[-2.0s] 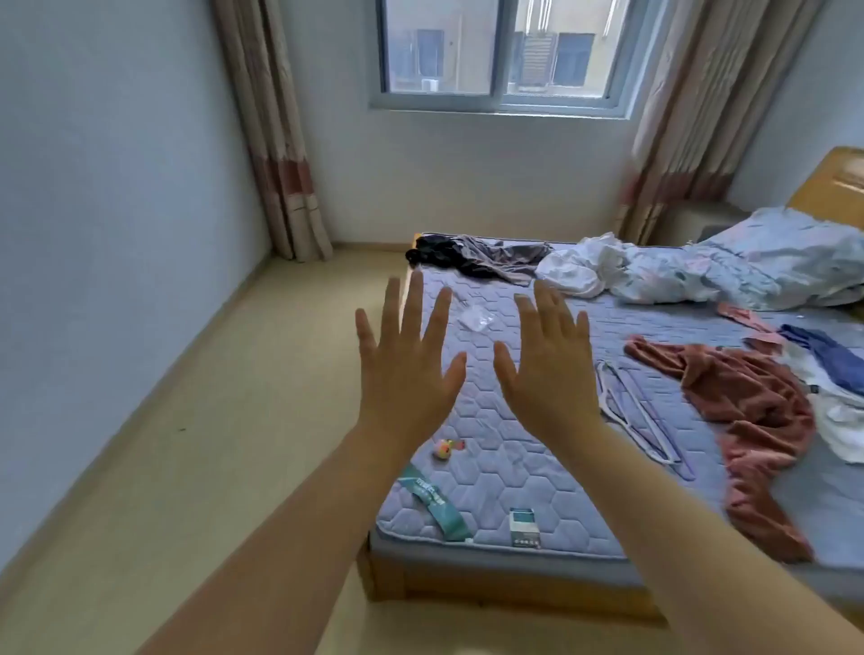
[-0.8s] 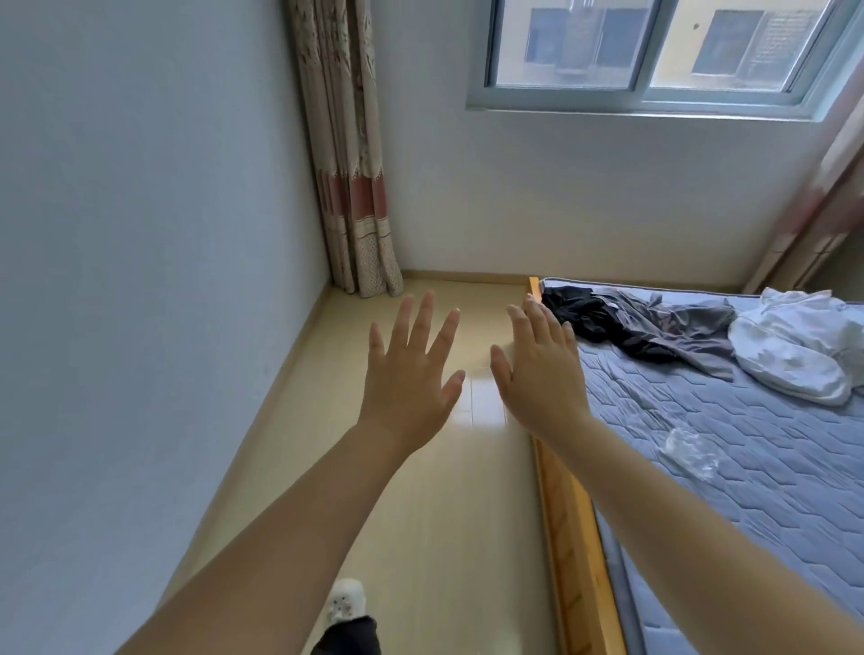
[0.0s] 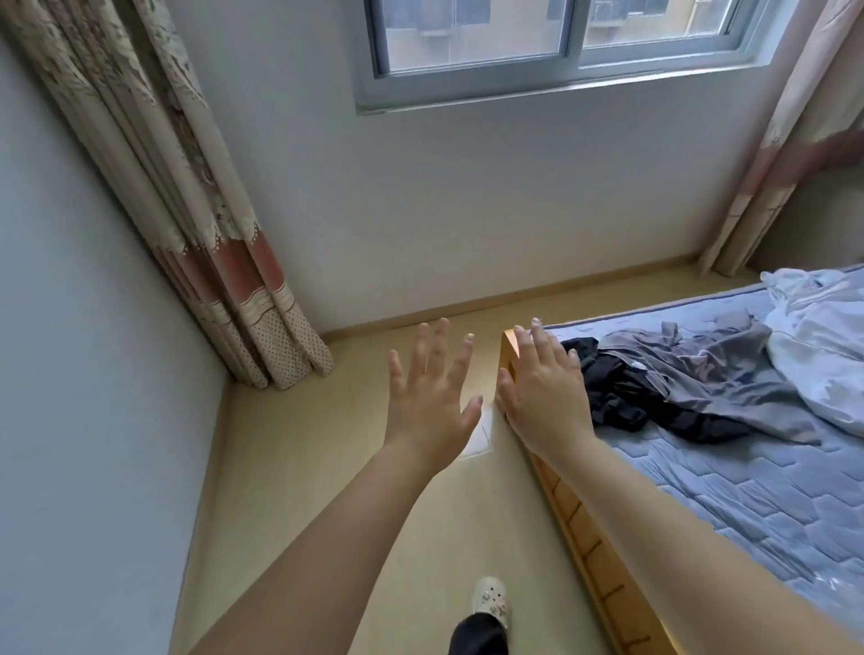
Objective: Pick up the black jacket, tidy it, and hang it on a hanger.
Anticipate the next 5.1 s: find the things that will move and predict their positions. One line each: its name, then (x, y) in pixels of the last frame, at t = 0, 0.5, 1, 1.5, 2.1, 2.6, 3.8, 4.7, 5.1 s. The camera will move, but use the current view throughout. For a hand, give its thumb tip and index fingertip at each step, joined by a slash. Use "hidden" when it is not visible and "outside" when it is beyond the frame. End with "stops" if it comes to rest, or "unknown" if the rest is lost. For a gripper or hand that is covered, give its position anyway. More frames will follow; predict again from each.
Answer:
black jacket: (624, 396) (624, 396) (624, 396) (600, 388) (605, 391) (616, 345) (639, 249) hidden hidden
left hand: (478, 393)/(466, 331) (567, 262)/(567, 228) (607, 287)/(612, 271) (606, 367)/(596, 355) (611, 382)/(615, 379) (613, 339)/(616, 334) (673, 211)/(686, 176) unknown
right hand: (503, 371)/(519, 330) (585, 265)/(604, 252) (617, 303)/(635, 303) (615, 383)/(653, 408) (618, 372)/(614, 393) (614, 336)/(620, 347) (703, 175)/(800, 110) unknown

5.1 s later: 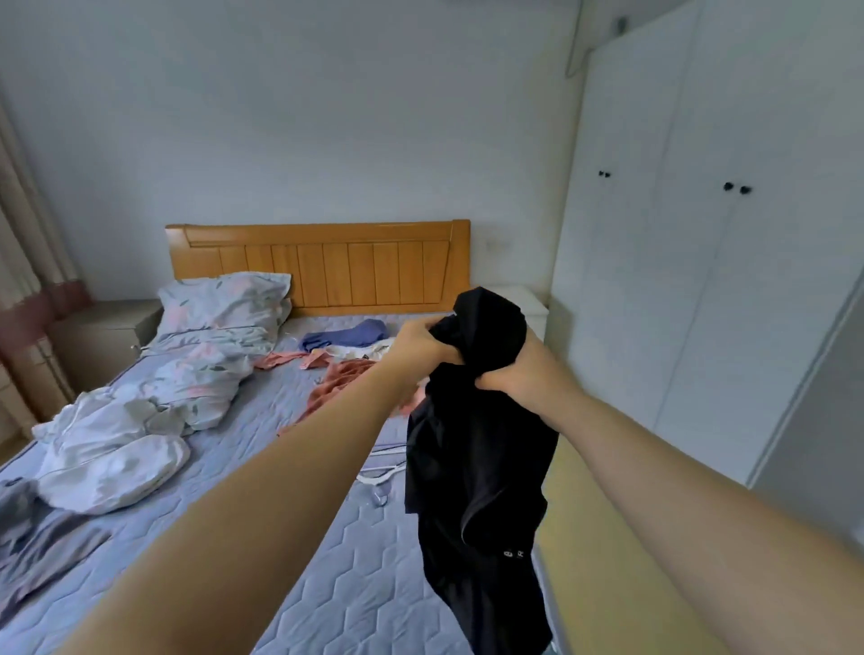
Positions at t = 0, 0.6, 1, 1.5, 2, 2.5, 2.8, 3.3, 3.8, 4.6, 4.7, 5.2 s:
black jacket: (479, 466) (748, 369) (734, 347) (624, 292) (536, 282) (499, 316) (473, 383) (455, 440) (447, 456) (444, 451) (447, 449) (450, 444)
left hand: (463, 362)/(467, 338) (721, 326)/(719, 306) (708, 299)/(700, 294) (607, 255)/(603, 250) (518, 267)/(516, 262) (475, 296)/(469, 301) (449, 377)/(431, 382) (471, 450)/(456, 460) (468, 469)/(446, 455) (469, 479)/(453, 482) (464, 479)/(443, 477) (454, 465)/(453, 468)
right hand: (472, 382)/(482, 319) (738, 333)/(725, 306) (718, 314)/(707, 295) (613, 267)/(606, 253) (526, 271)/(514, 262) (476, 301)/(461, 295) (451, 364)/(428, 357) (473, 424)/(457, 422) (462, 440)/(460, 440) (473, 445)/(450, 449) (471, 440)/(464, 454) (446, 405)/(439, 409)

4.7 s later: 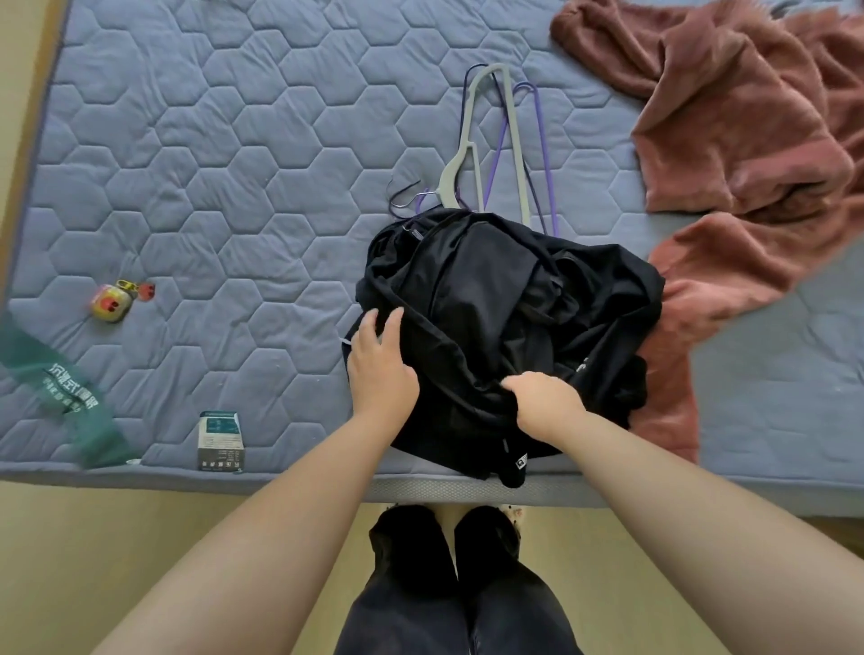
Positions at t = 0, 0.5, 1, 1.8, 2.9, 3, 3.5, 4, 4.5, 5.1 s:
black jacket: (493, 331) (503, 338) (505, 360) hidden hidden hidden outside outside outside outside
left hand: (399, 359)/(394, 307) (439, 342)/(437, 340) (510, 296)/(495, 285) unknown
right hand: (529, 400)/(500, 378) (645, 338)/(638, 320) (545, 288)/(554, 314) unknown

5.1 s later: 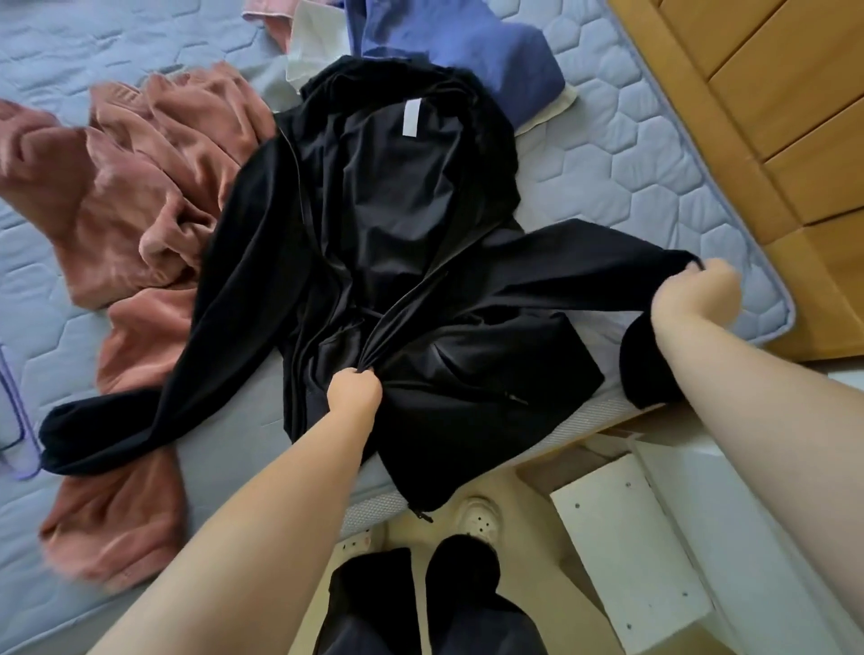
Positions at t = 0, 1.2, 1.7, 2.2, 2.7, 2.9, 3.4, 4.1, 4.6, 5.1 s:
black jacket: (412, 290) (412, 291) (411, 270) (447, 266) (456, 251) (456, 259) (453, 265) (416, 274) (385, 286) (389, 295)
left hand: (365, 368)/(357, 370) (403, 364)/(399, 347) (446, 274)/(461, 254) (433, 166)/(434, 183) (415, 176)/(384, 140) (430, 223)/(384, 186) (444, 293)/(416, 280) (310, 391)/(299, 397) (299, 425)/(299, 436) (292, 449)/(293, 459)
right hand: (697, 271)/(696, 271) (572, 377)/(571, 385) (547, 262)/(542, 238) (630, 210)/(626, 215) (623, 159)/(656, 135) (617, 263)/(642, 255) (646, 258)/(685, 234) (350, 392)/(374, 376) (410, 396)/(399, 394) (322, 423)/(338, 423)

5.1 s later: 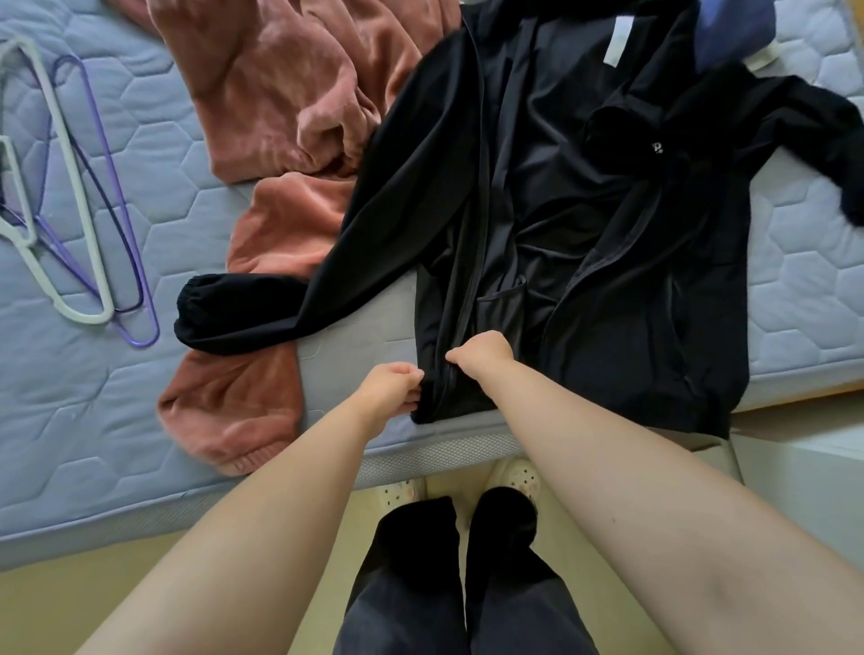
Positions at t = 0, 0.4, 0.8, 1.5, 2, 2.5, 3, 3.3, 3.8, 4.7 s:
black jacket: (560, 230) (553, 225) (546, 234) (532, 240) (529, 254) (538, 249) (541, 250) (546, 252) (549, 242) (557, 254)
left hand: (418, 371)/(424, 381) (350, 344)/(357, 353) (396, 354)/(366, 352) (395, 308)/(408, 261) (440, 222)/(438, 164) (451, 222)/(458, 166) (456, 221)/(444, 178) (456, 220)/(440, 181) (477, 269)/(477, 227) (480, 265)/(474, 246)
right hand: (449, 351)/(464, 355) (511, 332)/(492, 312) (521, 368)/(531, 371) (529, 276)/(538, 261) (513, 152)/(519, 146) (538, 125)/(530, 128) (544, 98)/(543, 84) (593, 117)/(595, 95) (561, 229)/(565, 223) (580, 171)/(588, 158)

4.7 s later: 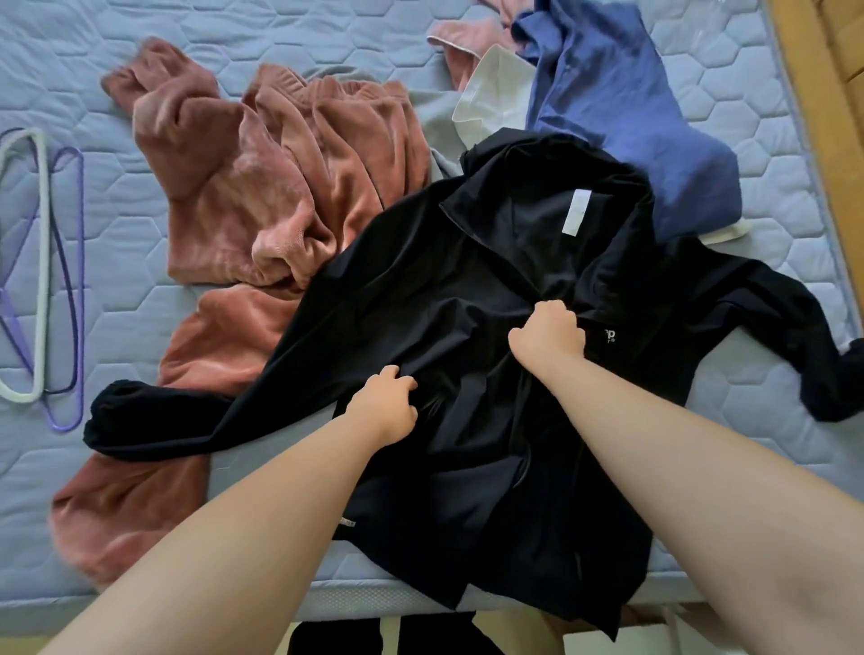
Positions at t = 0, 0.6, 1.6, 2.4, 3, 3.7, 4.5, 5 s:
black jacket: (513, 378) (514, 319) stops
white hanger: (24, 263) (24, 263) (12, 264) (36, 267) (75, 244) (114, 200) (240, 235) (579, 277)
dark purple wire hanger: (51, 277) (51, 277) (7, 250) outside (9, 268) (28, 300) (34, 313) (34, 313)
left hand: (409, 401)/(413, 375) (212, 401)/(225, 356) outside outside outside outside (84, 308)/(117, 293) (448, 343)/(456, 328)
right hand: (522, 325)/(535, 310) (292, 363)/(295, 339) (45, 352)/(76, 334) outside/(15, 299) outside/(33, 285) (81, 287)/(73, 232) (199, 317)/(202, 285) (564, 368)/(579, 327)

